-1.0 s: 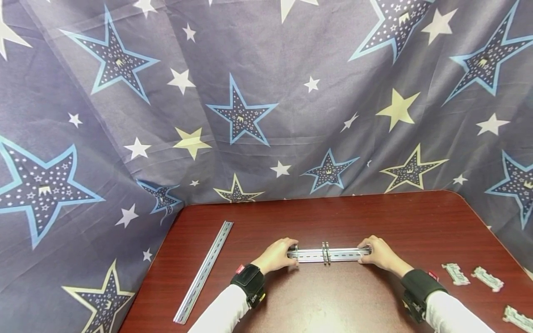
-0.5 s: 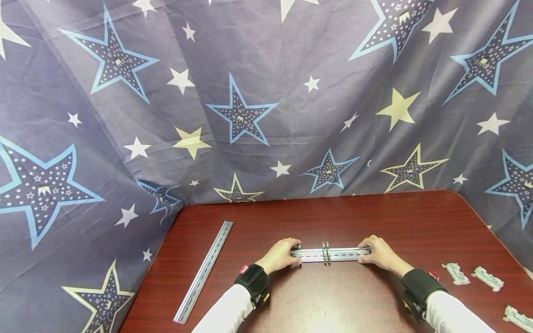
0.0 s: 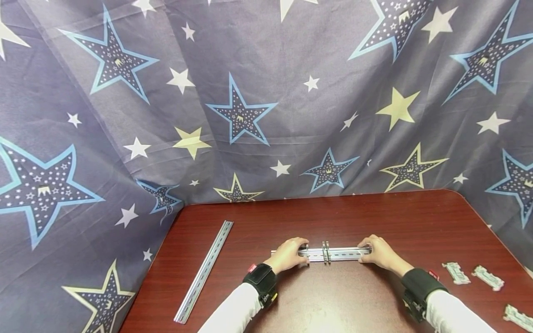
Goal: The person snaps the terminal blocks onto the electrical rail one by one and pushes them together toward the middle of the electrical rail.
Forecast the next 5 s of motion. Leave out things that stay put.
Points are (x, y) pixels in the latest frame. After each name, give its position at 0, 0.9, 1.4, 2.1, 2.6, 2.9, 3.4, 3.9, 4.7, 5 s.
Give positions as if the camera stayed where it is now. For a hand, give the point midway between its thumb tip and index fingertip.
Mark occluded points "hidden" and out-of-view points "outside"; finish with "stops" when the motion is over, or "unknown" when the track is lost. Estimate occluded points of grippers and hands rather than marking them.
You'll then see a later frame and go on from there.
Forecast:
short metal rail with terminal blocks: (321, 254) (321, 254) (321, 254) (321, 254) (321, 254) (321, 254) (321, 254) (321, 254) (320, 240) (319, 234)
gray terminal block: (306, 253) (316, 253) (319, 253) (321, 253) (321, 252) (321, 252) (321, 252) (321, 252) (318, 238) (317, 232)
left hand: (298, 250) (307, 249) (309, 249) (312, 248) (299, 250) (285, 255) (278, 257) (278, 256) (278, 244) (278, 237)
right hand: (348, 253) (348, 253) (348, 254) (348, 254) (347, 254) (347, 254) (347, 253) (347, 253) (341, 239) (341, 233)

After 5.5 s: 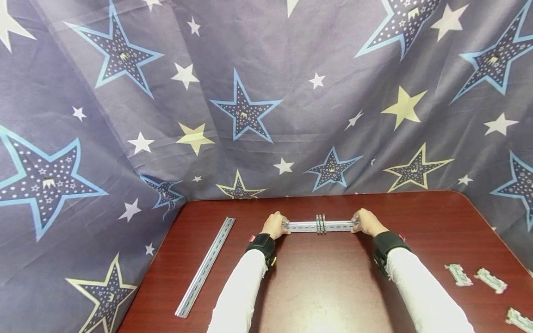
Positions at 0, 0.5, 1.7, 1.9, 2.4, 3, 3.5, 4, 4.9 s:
left hand: (280, 227) (279, 225) (280, 221) (279, 221) (265, 222) (239, 231) (220, 237) (208, 248) (206, 253)

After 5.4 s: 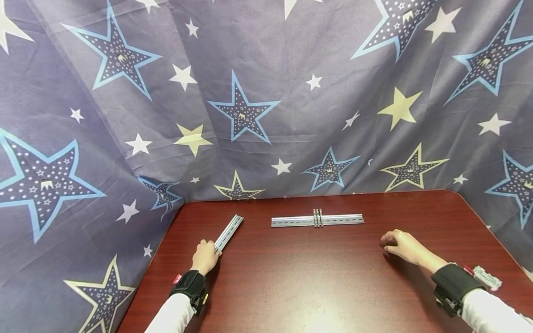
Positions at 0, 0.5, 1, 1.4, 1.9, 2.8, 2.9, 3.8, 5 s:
long slotted metal rail: (211, 257) (224, 247) (241, 243) (259, 242) (277, 244) (293, 256) (295, 257) (302, 260) (304, 260)
left hand: (208, 249) (224, 242) (243, 238) (258, 239) (274, 243) (289, 256) (290, 257) (297, 261) (291, 258)
right hand: (371, 244) (371, 245) (370, 245) (371, 246) (370, 246) (367, 247) (367, 248) (366, 249) (353, 250)

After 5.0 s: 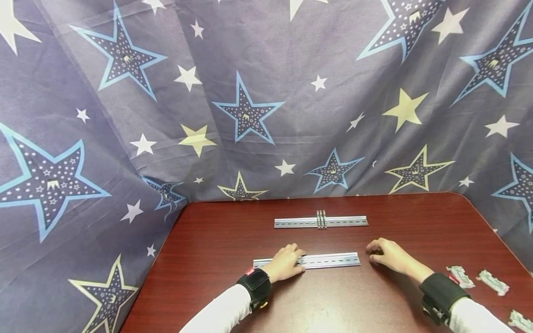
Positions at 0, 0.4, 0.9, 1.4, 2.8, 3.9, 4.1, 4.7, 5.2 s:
long slotted metal rail: (307, 262) (307, 262) (307, 262) (307, 262) (310, 261) (325, 254) stops
left hand: (295, 260) (281, 260) (268, 261) (262, 263) (266, 262) (278, 255) stops
right hand: (357, 252) (349, 254) (342, 256) (336, 257) (338, 257) (351, 252) (352, 251) stops

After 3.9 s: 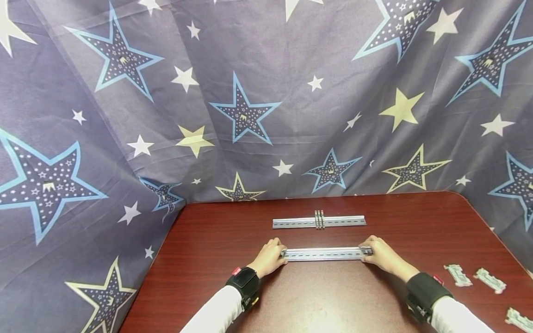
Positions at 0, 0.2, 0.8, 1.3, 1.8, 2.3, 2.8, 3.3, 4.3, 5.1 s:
right hand: (349, 252) (350, 251) (351, 250) (353, 249) (371, 248) (396, 253) (417, 258) (429, 263) (436, 264) (435, 262)

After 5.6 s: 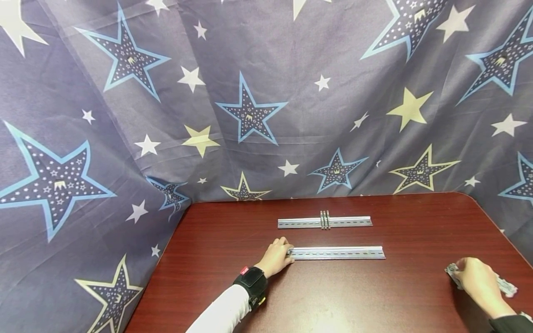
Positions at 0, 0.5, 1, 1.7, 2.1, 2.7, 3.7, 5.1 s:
gray terminal block: (456, 276) (447, 269) (414, 253) (374, 243) (354, 244) (336, 245) (314, 250) (305, 252)
right hand: (444, 267) (434, 262) (404, 248) (365, 239) (346, 240) (328, 241) (307, 245) (297, 248)

